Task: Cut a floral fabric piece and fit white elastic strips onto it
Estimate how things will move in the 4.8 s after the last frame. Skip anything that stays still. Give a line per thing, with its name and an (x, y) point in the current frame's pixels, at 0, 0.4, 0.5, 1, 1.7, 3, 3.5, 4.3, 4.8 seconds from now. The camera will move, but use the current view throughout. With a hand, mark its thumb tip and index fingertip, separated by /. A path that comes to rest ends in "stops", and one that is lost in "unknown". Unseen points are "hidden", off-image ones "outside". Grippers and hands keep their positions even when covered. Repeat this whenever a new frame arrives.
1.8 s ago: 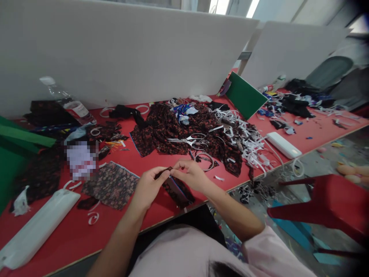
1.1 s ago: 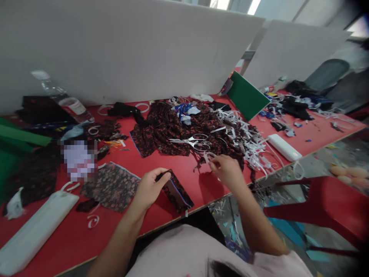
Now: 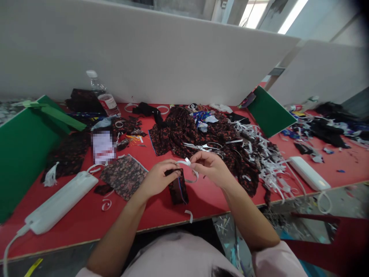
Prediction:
folded dark floral fabric piece: (178, 186) (177, 169) (179, 168) (183, 176) (183, 174) (183, 168) (185, 168) (185, 172) (191, 176)
curled white elastic strip: (189, 168) (205, 175) (204, 189) (199, 200) (202, 199) (212, 171) (208, 166) (201, 168) (210, 176)
left hand: (181, 171)/(183, 174) (173, 162)/(175, 160) (174, 163)/(175, 159) (182, 172)/(183, 167) (184, 173)/(187, 168) (166, 161)/(169, 158) (166, 161)/(171, 158) (162, 156)/(163, 153) (181, 165)/(182, 156)
right hand: (191, 165)/(191, 165) (204, 166)/(204, 169) (200, 176)/(200, 179) (188, 173)/(190, 176) (189, 169)/(190, 175) (217, 173)/(214, 174) (208, 164)/(209, 168) (211, 168)/(209, 173) (215, 175)/(213, 180)

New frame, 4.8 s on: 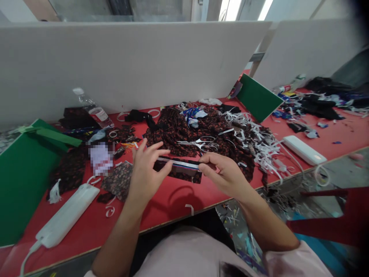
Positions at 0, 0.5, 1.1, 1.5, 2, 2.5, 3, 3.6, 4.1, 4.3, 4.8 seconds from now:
folded dark floral fabric piece: (180, 170) (180, 174) (187, 187) (183, 183) (175, 173) (194, 185) (185, 162) (182, 163) (184, 162) (181, 161) (181, 156)
curled white elastic strip: (190, 165) (193, 170) (196, 177) (192, 172) (207, 150) (191, 152) (200, 182) (192, 184) (193, 188) (188, 182) (199, 164)
left hand: (170, 161)/(170, 153) (192, 172)/(196, 169) (189, 178)/(191, 180) (185, 175)/(185, 177) (167, 156)/(166, 156) (183, 165)/(184, 162) (174, 159)/(173, 156) (182, 163)/(181, 159) (185, 163)/(182, 160) (176, 158)/(174, 156) (163, 154)/(161, 155)
right hand: (201, 165)/(200, 170) (197, 173)/(197, 177) (202, 174)/(201, 176) (199, 175)/(196, 177) (212, 159)/(212, 150) (192, 163)/(192, 152) (200, 169)/(203, 173) (187, 158)/(190, 164) (187, 158)/(190, 165) (191, 166)/(185, 163) (208, 165)/(209, 163)

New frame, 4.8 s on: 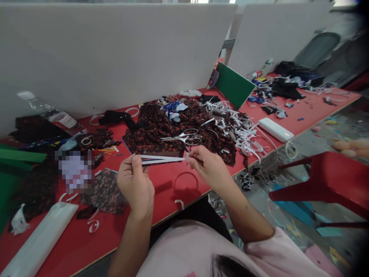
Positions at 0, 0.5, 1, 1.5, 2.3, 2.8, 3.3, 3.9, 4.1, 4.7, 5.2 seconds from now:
folded dark floral fabric piece: (160, 155) (162, 155) (169, 159) (173, 165) (165, 173) (163, 173) (169, 171) (174, 170) (172, 178) (171, 198) (161, 157)
curled white elastic strip: (180, 159) (186, 158) (191, 172) (189, 179) (175, 170) (171, 167) (181, 156) (173, 154) (172, 158) (170, 166) (165, 186)
left hand: (139, 156)/(138, 157) (138, 157)/(137, 158) (146, 158)/(138, 149) (174, 163)/(166, 146) (173, 171)/(172, 170) (165, 169)/(164, 170) (160, 157)/(159, 156) (157, 163)/(161, 158) (155, 167)/(161, 164) (162, 176)/(169, 177) (148, 161)/(150, 157)
right hand: (189, 159)/(190, 157) (187, 154)/(188, 157) (191, 156)/(196, 161) (187, 163)/(193, 169) (178, 169)/(176, 169) (177, 168)/(177, 167) (170, 160)/(171, 164) (175, 161)/(176, 162) (181, 153)/(178, 150) (179, 163)/(177, 163) (162, 174)/(163, 174)

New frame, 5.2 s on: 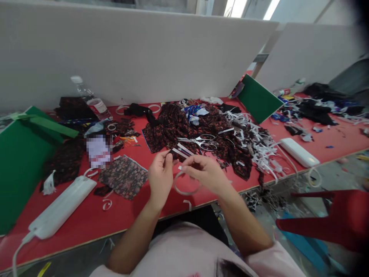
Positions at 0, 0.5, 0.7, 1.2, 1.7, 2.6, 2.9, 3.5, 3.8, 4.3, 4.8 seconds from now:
folded dark floral fabric piece: (182, 154) (179, 155) (179, 154) (178, 156) (177, 150) (178, 149) (178, 151) (181, 150) (188, 158) (190, 167) (189, 169)
curled white elastic strip: (184, 182) (186, 184) (186, 183) (187, 184) (187, 169) (200, 160) (198, 169) (199, 171) (204, 177) (205, 182) (205, 186)
left hand: (171, 155)/(172, 152) (177, 160)/(179, 154) (177, 160)/(179, 155) (175, 160)/(176, 154) (158, 152)/(160, 149) (152, 152)/(155, 153) (156, 150)/(157, 148) (173, 153)/(157, 136) (190, 164)/(188, 140) (192, 174)/(193, 153) (197, 177)/(195, 165)
right hand: (184, 169)/(183, 171) (181, 157)/(180, 160) (181, 158)/(180, 161) (181, 160)/(177, 160) (196, 171)/(191, 163) (203, 159)/(201, 162) (200, 164)/(200, 169) (202, 164)/(203, 168) (202, 167)/(202, 170) (203, 175)/(200, 177) (203, 177)/(200, 179)

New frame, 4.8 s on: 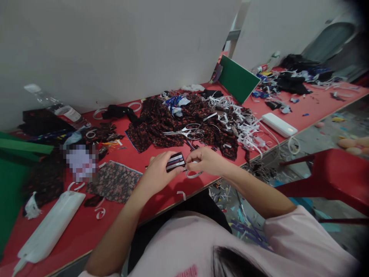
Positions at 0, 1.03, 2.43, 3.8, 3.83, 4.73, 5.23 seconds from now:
folded dark floral fabric piece: (174, 162) (164, 180) (160, 165) (155, 157) (155, 156) (147, 148) (141, 151)
curled white elastic strip: (192, 175) (181, 166) hidden (164, 159) (164, 159) (160, 158) (153, 160)
left hand: (182, 168)/(179, 157) (174, 170)/(172, 165) (151, 145)/(154, 151) (152, 147)/(152, 144) (152, 147)/(153, 144) (137, 147)/(139, 143) (143, 152)/(140, 144)
right hand: (188, 167)/(187, 170) (182, 168)/(182, 167) (160, 142)/(162, 149) (156, 141)/(154, 140) (156, 141)/(153, 139) (161, 139)/(160, 140) (145, 144)/(144, 147)

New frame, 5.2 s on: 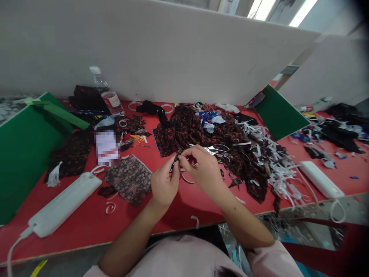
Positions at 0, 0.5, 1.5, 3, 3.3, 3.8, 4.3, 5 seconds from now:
folded dark floral fabric piece: (176, 162) (178, 164) (181, 164) (188, 190) (199, 172) (203, 170) (194, 197) (180, 182)
left hand: (178, 164)/(176, 155) (181, 168)/(181, 157) (181, 168)/(183, 158) (188, 173)/(195, 164) (177, 176)/(193, 171) (189, 184)/(193, 180) (191, 171)/(194, 167) (176, 160)/(176, 162)
right hand: (183, 157)/(181, 160) (185, 159)/(184, 163) (187, 160)/(186, 164) (205, 162)/(204, 169) (219, 149)/(216, 156) (228, 150)/(223, 156) (208, 164)/(205, 170) (184, 157)/(181, 155)

